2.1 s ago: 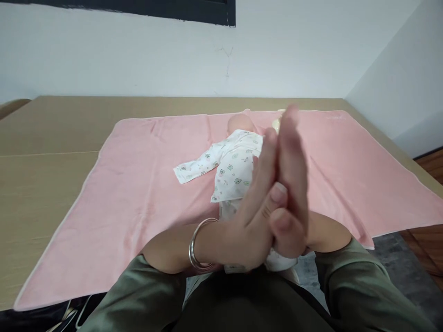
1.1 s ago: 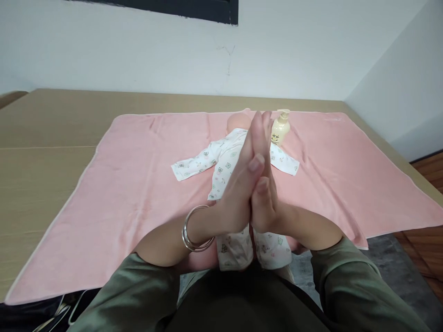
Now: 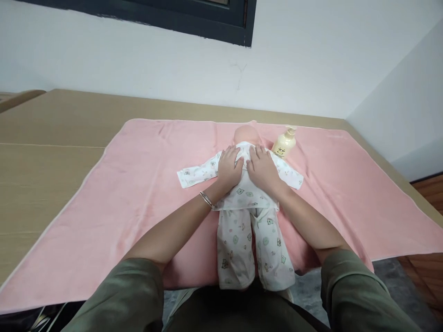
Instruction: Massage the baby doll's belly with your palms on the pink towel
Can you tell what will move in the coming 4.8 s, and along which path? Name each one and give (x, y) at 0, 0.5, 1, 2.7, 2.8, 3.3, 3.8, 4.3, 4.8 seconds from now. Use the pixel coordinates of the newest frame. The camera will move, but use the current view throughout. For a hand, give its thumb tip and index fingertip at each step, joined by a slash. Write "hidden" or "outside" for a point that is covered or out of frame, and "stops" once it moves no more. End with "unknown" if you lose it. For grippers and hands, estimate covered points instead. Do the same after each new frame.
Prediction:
left hand: (241, 157)/(242, 149) (240, 159)/(241, 149) (242, 156)/(239, 149) (250, 163)/(245, 150) (247, 159)/(243, 148) (246, 160)/(242, 148) (248, 163)/(241, 150) (245, 158)/(242, 149) (246, 155)/(244, 147)

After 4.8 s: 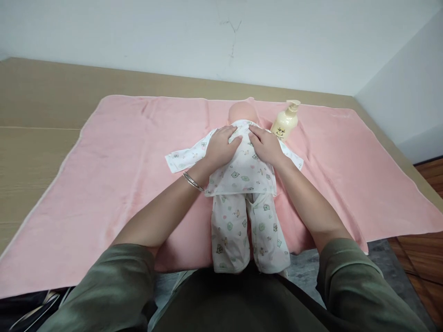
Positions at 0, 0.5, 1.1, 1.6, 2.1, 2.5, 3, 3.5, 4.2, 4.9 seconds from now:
left hand: (240, 136)/(238, 128) (237, 136)/(240, 129) (238, 136)/(240, 128) (241, 143)/(238, 131) (242, 144)/(238, 131) (237, 137)/(234, 128) (229, 131)/(233, 131) (227, 134)/(230, 129) (227, 133)/(229, 129) (215, 129)/(216, 125)
right hand: (250, 133)/(245, 127) (250, 134)/(246, 127) (251, 133)/(247, 127) (248, 138)/(246, 128) (248, 137)/(250, 126) (241, 150)/(243, 134) (258, 130)/(258, 118) (241, 144)/(239, 130) (244, 142)/(243, 129) (268, 133)/(262, 129)

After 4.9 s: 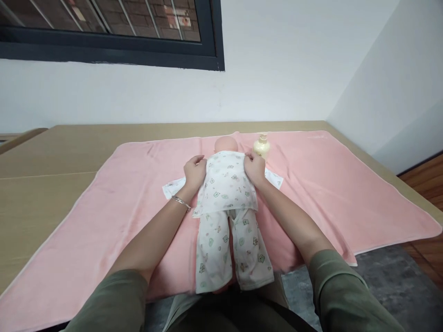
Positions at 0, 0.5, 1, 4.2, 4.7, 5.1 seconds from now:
left hand: (203, 161)/(206, 157) (221, 138)/(227, 138) (233, 131)/(246, 134) unknown
right hand: (247, 159)/(242, 156) (267, 139)/(265, 129) (257, 143)/(254, 135) unknown

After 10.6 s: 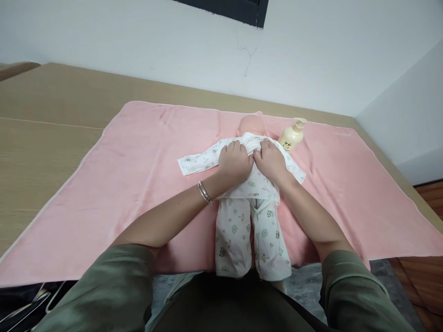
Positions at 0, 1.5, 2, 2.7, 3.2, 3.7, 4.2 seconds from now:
left hand: (249, 156)/(243, 151) (250, 152)/(243, 149) (249, 151)/(242, 149) (246, 149)/(242, 139) (247, 150)/(244, 139) stops
right hand: (257, 150)/(260, 144) (256, 147)/(260, 145) (254, 150)/(258, 145) (253, 150)/(254, 142) (259, 146)/(256, 133) (256, 149)/(253, 137) (254, 150)/(252, 139)

